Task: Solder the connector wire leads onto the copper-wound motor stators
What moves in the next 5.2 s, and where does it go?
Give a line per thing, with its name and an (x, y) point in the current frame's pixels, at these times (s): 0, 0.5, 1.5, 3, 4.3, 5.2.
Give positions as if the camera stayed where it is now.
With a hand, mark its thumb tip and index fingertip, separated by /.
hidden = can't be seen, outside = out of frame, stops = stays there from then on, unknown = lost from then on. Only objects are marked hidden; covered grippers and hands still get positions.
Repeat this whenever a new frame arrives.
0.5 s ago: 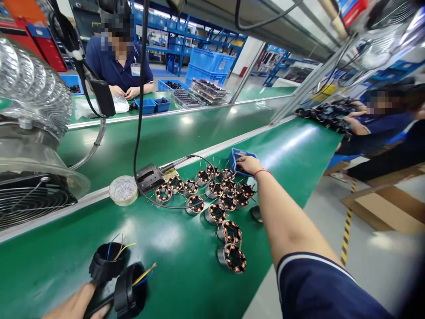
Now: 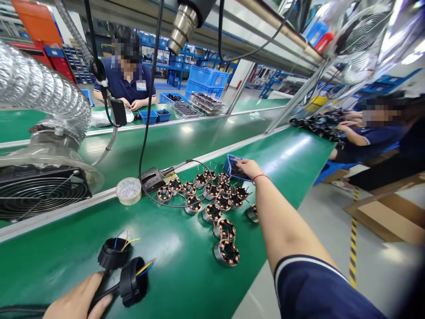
black round connector cap with wire leads: hidden outside hidden (53, 302) (48, 296) (53, 311)
small black heat-shrink sleeves: (238, 165) (180, 190) (132, 230) (93, 267) (97, 264) (98, 262)
right hand: (233, 163)/(235, 163) (179, 189)/(181, 189) (131, 232)/(128, 231) (89, 267)/(97, 261) (95, 267)/(98, 264) (96, 258)/(101, 252)

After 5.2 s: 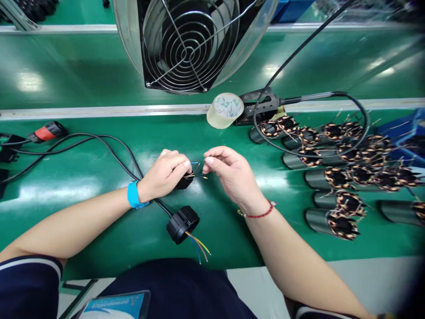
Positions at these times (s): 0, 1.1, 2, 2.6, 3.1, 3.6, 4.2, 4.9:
black round connector cap with wire leads: (184, 179) (185, 179) (181, 175) (183, 180) (185, 176) (186, 172) (187, 171) (173, 147)
small black heat-shrink sleeves: (205, 164) (199, 165) (194, 163) (193, 164) (193, 166) (192, 162) (193, 164) hidden
left hand: (190, 162)/(188, 176) (190, 162)/(189, 176) (186, 155)/(187, 168) (190, 167)/(185, 173) (186, 168)/(183, 181) (187, 167)/(184, 179) (190, 170)/(186, 177) (171, 138)/(172, 141)
right hand: (205, 159)/(206, 157) (200, 162)/(200, 163) (194, 169)/(193, 160) (190, 165)/(192, 165) (193, 164)/(197, 167) (186, 166)/(192, 169) (192, 166)/(194, 166) (225, 152)/(219, 147)

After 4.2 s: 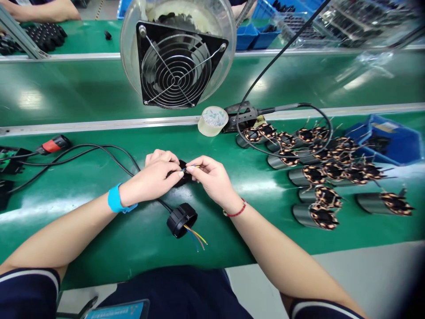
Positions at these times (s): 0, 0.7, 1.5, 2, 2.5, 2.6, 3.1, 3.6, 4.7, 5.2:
black round connector cap with wire leads: (182, 175) (169, 153) (174, 156) stops
black round connector cap with wire leads: (182, 220) (182, 220) (190, 216) (190, 214) (189, 215) (189, 215) (188, 215) (187, 193) stops
left hand: (184, 172)/(182, 180) (167, 146)/(168, 148) (194, 210)/(197, 212) (194, 209)/(196, 211) (195, 208)/(194, 211) (194, 208)/(195, 210) (194, 206)/(195, 208) (192, 184)/(188, 189) (192, 184)/(182, 190) (192, 182)/(184, 190)
right hand: (186, 169)/(188, 169) (216, 157)/(210, 153) (205, 160)/(205, 160) (203, 154)/(200, 157) (200, 158)/(200, 160) (199, 154)/(198, 156) (190, 137)/(185, 136) (208, 161)/(205, 160) (203, 175)/(201, 171) (202, 174)/(201, 172)

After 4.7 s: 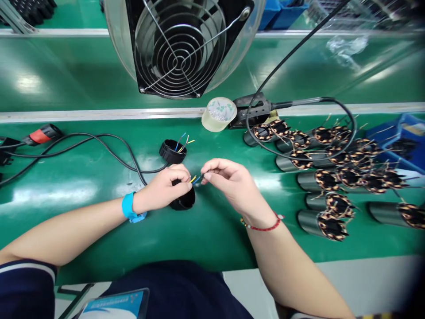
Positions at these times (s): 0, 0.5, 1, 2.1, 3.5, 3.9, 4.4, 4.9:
black round connector cap with wire leads: (183, 197) (182, 195) (182, 193) (180, 199) (185, 191) (185, 197) (191, 202) (191, 202)
left hand: (191, 185)/(179, 192) (191, 183)/(182, 191) (191, 180)/(184, 189) (192, 186)/(179, 193) (185, 189)/(181, 193) (185, 189)/(183, 197) (136, 139)/(145, 133) (47, 125)/(32, 133)
right hand: (203, 176)/(202, 173) (202, 176)/(202, 173) (194, 184)/(193, 177) (193, 182)/(192, 182) (197, 185)/(199, 188) (190, 192)/(188, 192) (214, 164)/(211, 158) (213, 165)/(208, 163)

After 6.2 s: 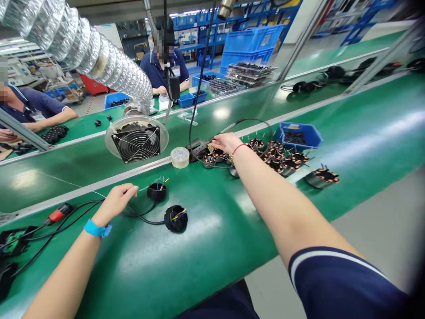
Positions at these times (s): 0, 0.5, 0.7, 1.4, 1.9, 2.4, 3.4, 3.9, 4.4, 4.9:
black round connector cap with wire leads: (157, 191) (162, 195) (165, 207) (168, 220) (168, 220) (168, 220) (168, 220) (168, 220) (168, 220) (167, 214)
thin silver solder wire: (100, 194) (109, 186) (107, 191) (108, 192) (104, 191) (122, 188) (112, 188) (114, 188) (116, 186) (112, 199)
grey corded soldering iron: hidden (261, 154) (299, 182) (210, 178) (199, 190) (190, 200) (195, 196) (196, 192) (208, 209) (201, 206)
copper-wound motor stator: hidden hidden (200, 161) (198, 177) (174, 196) (178, 194) (179, 191) stops
left hand: (139, 188)/(136, 198) (154, 187)/(159, 186) (160, 201)/(168, 198) (156, 196)/(163, 194) (165, 195)/(164, 204) (173, 186)/(173, 192) (172, 190)/(175, 196) (175, 195)/(177, 204) (162, 186)/(171, 200) (165, 195)/(167, 206)

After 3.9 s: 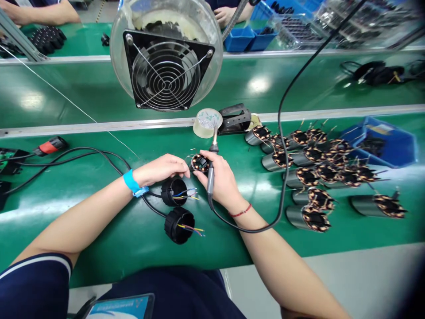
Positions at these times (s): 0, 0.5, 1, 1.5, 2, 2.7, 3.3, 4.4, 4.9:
black round connector cap with wire leads: (174, 191) (174, 191) (176, 187) (180, 180) (183, 171) (179, 166) stops
thin silver solder wire: (116, 138) (118, 135) (110, 153) (120, 131) (110, 149) (122, 136) (129, 141) (133, 142) (133, 142)
grey corded soldering iron: (212, 169) (223, 193) (215, 189) (217, 183) (220, 183) (234, 178) (245, 182) stops
left hand: (191, 168)/(190, 178) (180, 154)/(184, 173) (184, 168)/(181, 181) (184, 181)/(179, 181) (191, 182)/(190, 182) (184, 151)/(182, 159) stops
right hand: (195, 172)/(199, 154) (203, 191)/(204, 172) (195, 187)/(200, 169) (195, 183)/(205, 165) (198, 176)/(210, 163) (215, 166)/(213, 150) (224, 173)/(217, 164) (218, 176)/(211, 167) (224, 175)/(216, 166)

